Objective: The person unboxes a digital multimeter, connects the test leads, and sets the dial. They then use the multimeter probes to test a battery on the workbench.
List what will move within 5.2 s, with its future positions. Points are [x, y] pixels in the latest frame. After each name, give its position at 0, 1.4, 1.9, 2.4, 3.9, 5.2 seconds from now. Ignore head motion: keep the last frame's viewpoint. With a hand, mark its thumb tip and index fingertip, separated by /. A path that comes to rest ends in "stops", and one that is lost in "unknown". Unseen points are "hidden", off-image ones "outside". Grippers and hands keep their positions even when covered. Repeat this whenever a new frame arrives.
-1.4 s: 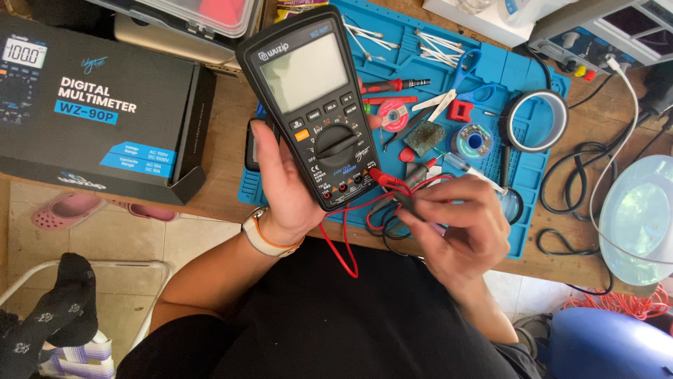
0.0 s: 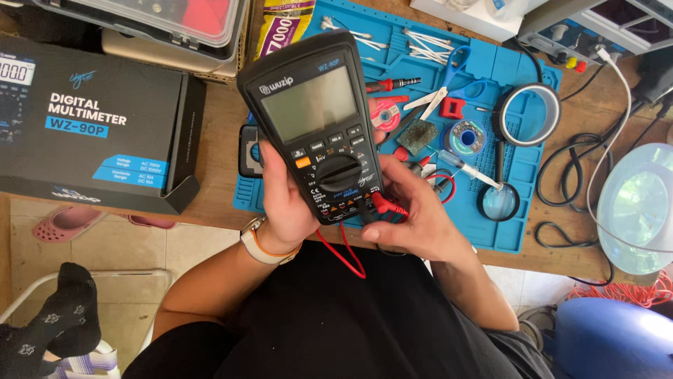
black digital multimeter: [316, 128] [329, 131] [347, 141] [350, 143] [344, 138] [343, 134]
black test lead with probe: [381, 230] [388, 245] stops
left hand: [276, 141]/[335, 100] [288, 135]/[349, 108] [297, 130]/[368, 120] [297, 134]/[374, 121] [301, 143]/[368, 125] [307, 157]/[343, 119]
right hand: [362, 240]/[355, 165] [394, 208]/[390, 165] [366, 185]/[371, 164] [359, 189]/[380, 174] [360, 185]/[386, 181] [360, 180]/[387, 179]

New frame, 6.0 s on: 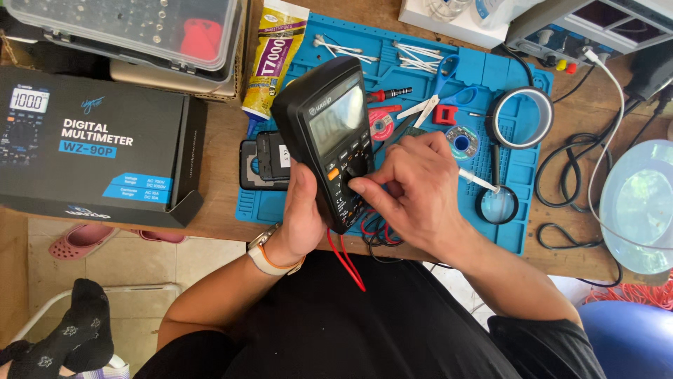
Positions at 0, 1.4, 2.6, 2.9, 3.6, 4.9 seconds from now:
black digital multimeter: [331, 144] [335, 143] [339, 154] [339, 153] [321, 143] [196, 128]
left hand: [301, 171]/[333, 132] [317, 154]/[338, 130] [323, 172]/[332, 139] [324, 171]/[332, 135] [306, 151]/[334, 123] [162, 174]/[197, 73]
right hand: [352, 185]/[378, 194] [371, 181]/[381, 170] [365, 189]/[391, 199] [364, 189]/[392, 199] [414, 173]/[422, 174] [455, 206]/[457, 202]

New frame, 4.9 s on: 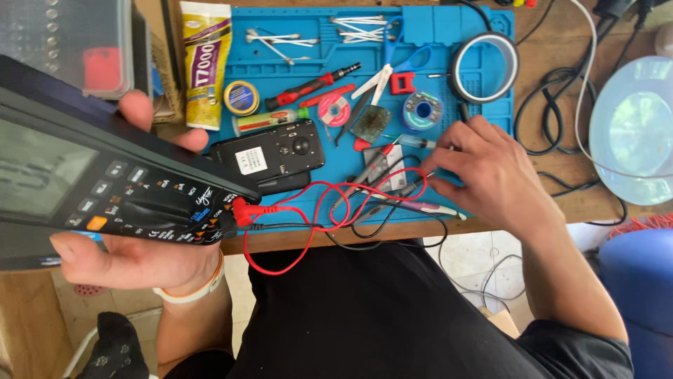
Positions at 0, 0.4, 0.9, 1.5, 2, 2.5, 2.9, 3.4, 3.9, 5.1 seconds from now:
black digital multimeter: [105, 174] [103, 170] [113, 169] [272, 138] [365, 114] [420, 138] [431, 120] [444, 100] [597, 114] [612, 100]
red test lead with probe: [331, 202] [331, 202] [340, 198] [367, 198] stops
black test lead with probe: [368, 221] [368, 227] [394, 213] hidden hidden [408, 207] stops
large roll of dark tape: [485, 68] [485, 68] [485, 68] [485, 68] [485, 68] [485, 68] [485, 68] [485, 68] hidden [492, 48]
left hand: [65, 234]/[101, 113] [63, 226]/[99, 104] [71, 225]/[96, 98] [242, 186]/[268, 114] [376, 194]/[332, 107] [378, 173]/[374, 76] [412, 206]/[421, 142] [467, 270]/[499, 268] [555, 110]/[545, 60] [486, 74]/[485, 74]
right hand: [426, 182]/[427, 178] [413, 216]/[417, 207] [437, 184]/[445, 176] [352, 249]/[349, 134] [373, 227]/[397, 99] [453, 254]/[399, 153] [471, 238]/[397, 141] [442, 227]/[416, 125] [561, 250]/[485, 152] outside/[588, 69]

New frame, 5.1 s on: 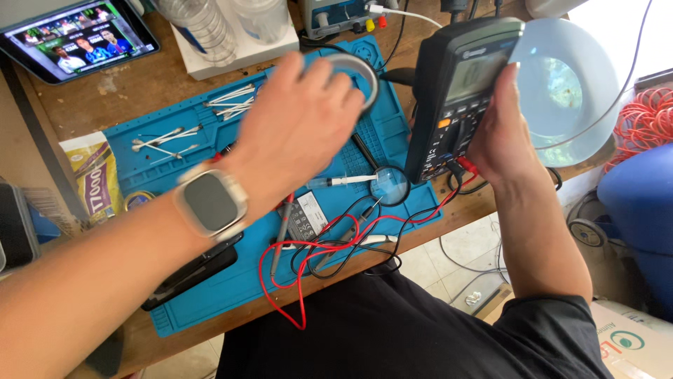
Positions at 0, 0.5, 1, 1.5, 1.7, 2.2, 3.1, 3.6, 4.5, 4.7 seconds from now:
black digital multimeter: [460, 100] [429, 98] [431, 83] [448, 76] [439, 94] [380, 103] [363, 117] stops
large roll of dark tape: [345, 82] [185, 104] [176, 117] stops
black magnifying glass: [387, 183] [387, 183] [387, 183] [387, 183] [387, 183] [370, 201] [361, 200] stops
clear syringe with white plunger: [342, 181] [342, 181] [342, 181] [336, 187] [334, 189] [330, 194] [314, 203] stops
left hand: [339, 113]/[340, 112] [193, 143]/[168, 154] [152, 152]/[156, 162] [340, 173]/[351, 169] [362, 175]/[363, 179] [328, 191]/[331, 201] [299, 209]/[295, 207] [250, 295]/[244, 285] [344, 270]/[328, 279] [341, 255]/[319, 265]
right hand: [512, 72]/[438, 72] [460, 76]/[405, 83] [467, 68]/[419, 70] [491, 66]/[441, 54] [479, 73]/[420, 72] [419, 73]/[369, 80] [390, 124]/[376, 103] [428, 178]/[446, 154] [375, 272]/[397, 249] [365, 262]/[382, 245]

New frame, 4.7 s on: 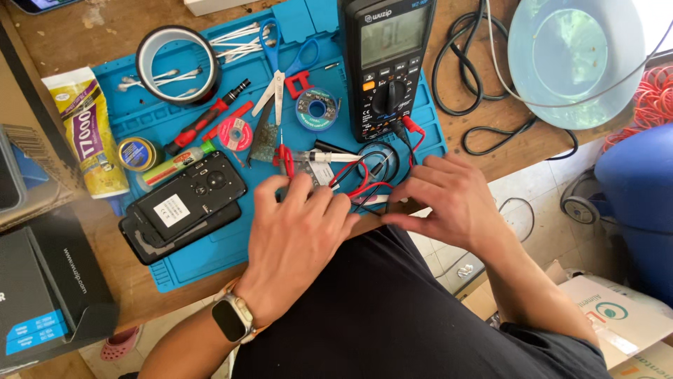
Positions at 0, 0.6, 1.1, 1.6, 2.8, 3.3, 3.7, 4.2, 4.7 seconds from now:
black digital multimeter: [387, 63] [387, 63] [387, 63] [335, 77] [395, 54] [433, 40] [409, 58] [391, 58] [389, 61]
red test lead with probe: [336, 184] [324, 191] [268, 201] [284, 186] [288, 168] [294, 168] [292, 168] [297, 169] [296, 173]
black test lead with probe: [379, 200] [367, 206] [313, 226] [313, 216] [342, 209] [345, 213] [341, 213] [343, 211] [334, 201]
left hand: [355, 215]/[333, 224] [339, 223]/[325, 225] [274, 236]/[272, 249] [296, 216]/[284, 225] [313, 225]/[301, 231] [316, 226]/[304, 231] [312, 225]/[304, 231] [314, 222]/[303, 230] [309, 213]/[296, 221]
right hand: [380, 223]/[398, 206] [393, 196]/[407, 172] [355, 218]/[352, 185] [348, 152]/[393, 78] [434, 56]/[396, 52] [469, 27]/[414, 19] [445, 45]/[399, 42] [425, 63]/[390, 41] [438, 109]/[446, 75]

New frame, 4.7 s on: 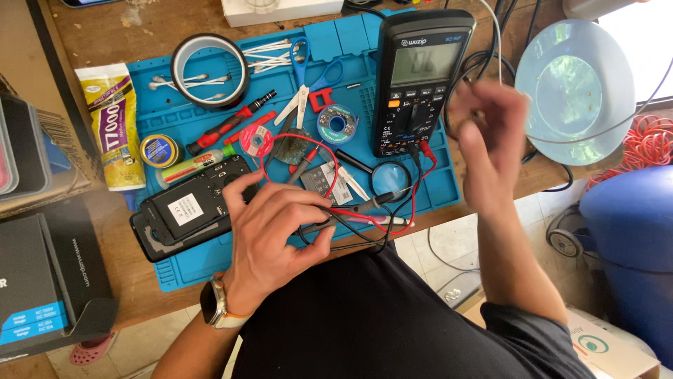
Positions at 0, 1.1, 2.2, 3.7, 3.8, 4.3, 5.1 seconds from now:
red test lead with probe: [328, 181] [296, 223] [317, 210] hidden [569, 233] [563, 221] [407, 223]
black test lead with probe: [357, 211] [472, 229] hidden hidden [534, 214] [532, 226] [414, 244]
left hand: [334, 220]/[323, 227] [341, 295]/[342, 310] [296, 199]/[277, 207] [348, 256]/[330, 248] [388, 270]/[379, 262] [420, 279]/[432, 242] [326, 239]/[314, 238]
right hand: [465, 134]/[472, 104] [529, 205]/[497, 201] unknown

